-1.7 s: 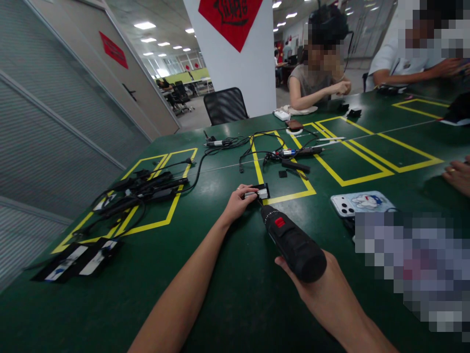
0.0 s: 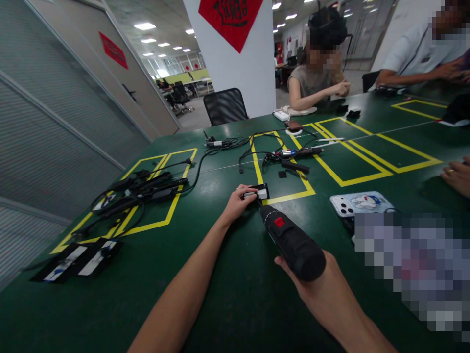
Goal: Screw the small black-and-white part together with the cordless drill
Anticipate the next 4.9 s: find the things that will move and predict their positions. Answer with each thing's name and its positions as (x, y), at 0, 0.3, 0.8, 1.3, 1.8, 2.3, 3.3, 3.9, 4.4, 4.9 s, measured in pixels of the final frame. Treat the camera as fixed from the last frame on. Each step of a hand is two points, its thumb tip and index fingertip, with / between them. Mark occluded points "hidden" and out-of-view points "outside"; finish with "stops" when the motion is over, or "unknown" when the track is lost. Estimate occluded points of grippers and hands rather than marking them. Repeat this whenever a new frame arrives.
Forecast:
right hand: (285, 261)/(282, 249) (285, 261)/(282, 249) (286, 261)/(282, 247) (286, 260)/(281, 249) (285, 260)/(282, 249) (286, 260)/(283, 254) (295, 267)/(283, 241) (286, 262)/(282, 257) stops

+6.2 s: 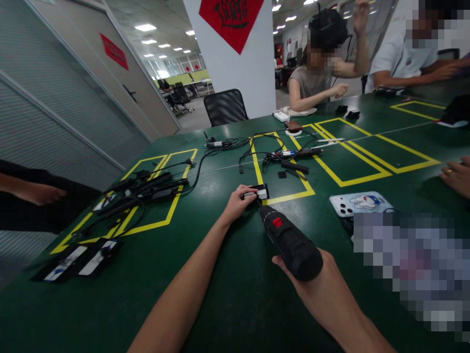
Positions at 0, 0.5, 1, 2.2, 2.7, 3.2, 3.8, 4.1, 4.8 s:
right hand: (282, 260)/(281, 250) (284, 262)/(281, 254) (282, 260)/(281, 248) (286, 259)/(282, 250) (291, 264)/(281, 248) (293, 266)/(289, 224) (288, 259)/(291, 225) stops

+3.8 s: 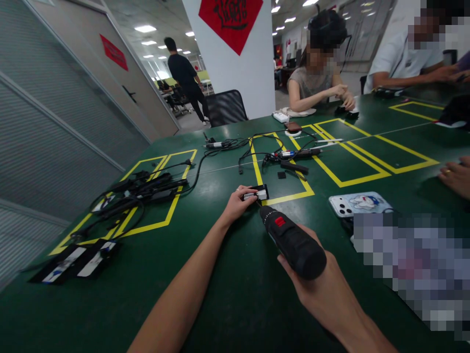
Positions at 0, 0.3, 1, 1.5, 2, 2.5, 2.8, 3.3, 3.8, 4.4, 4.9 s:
right hand: (288, 260)/(291, 226) (287, 259)/(290, 226) (288, 259)/(290, 225) (287, 260)/(290, 226) (290, 261)/(291, 226) (291, 264)/(291, 226) (292, 264)/(290, 227) (293, 265)/(290, 226) (288, 261)/(284, 256) stops

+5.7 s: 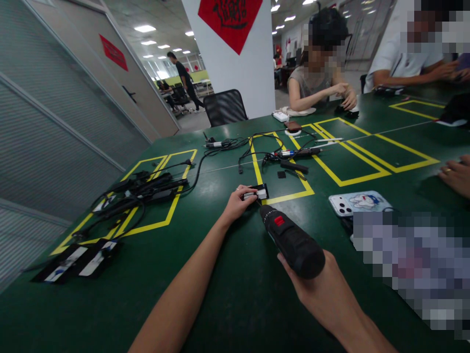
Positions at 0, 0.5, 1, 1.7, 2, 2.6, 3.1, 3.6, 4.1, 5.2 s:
black cordless drill with red switch: (292, 241) (292, 241) (292, 241) (291, 241) (291, 241) (292, 241) (291, 241) (291, 241) (291, 241) (278, 250)
right hand: (294, 265)/(284, 258) (292, 264)/(287, 264) (292, 265)/(286, 264) (293, 266)/(285, 261) (291, 265)/(287, 266) (280, 257)/(281, 236) (283, 255)/(281, 250) (284, 255)/(282, 255) (286, 259)/(281, 244) (285, 271)/(271, 231)

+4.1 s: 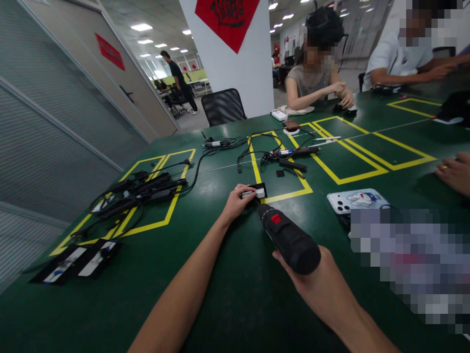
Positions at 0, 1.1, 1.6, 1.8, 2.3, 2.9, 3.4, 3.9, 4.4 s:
black cordless drill with red switch: (289, 239) (276, 248) (272, 251) (273, 251) (286, 241) (282, 242) (286, 240) (293, 268) (267, 265)
right hand: (284, 257)/(279, 242) (283, 269)/(269, 230) (275, 270)/(263, 238) (278, 268)/(263, 240) (292, 262)/(284, 243) (289, 263)/(285, 226) (288, 260)/(283, 220) (302, 285)/(293, 240) (285, 294)/(278, 247)

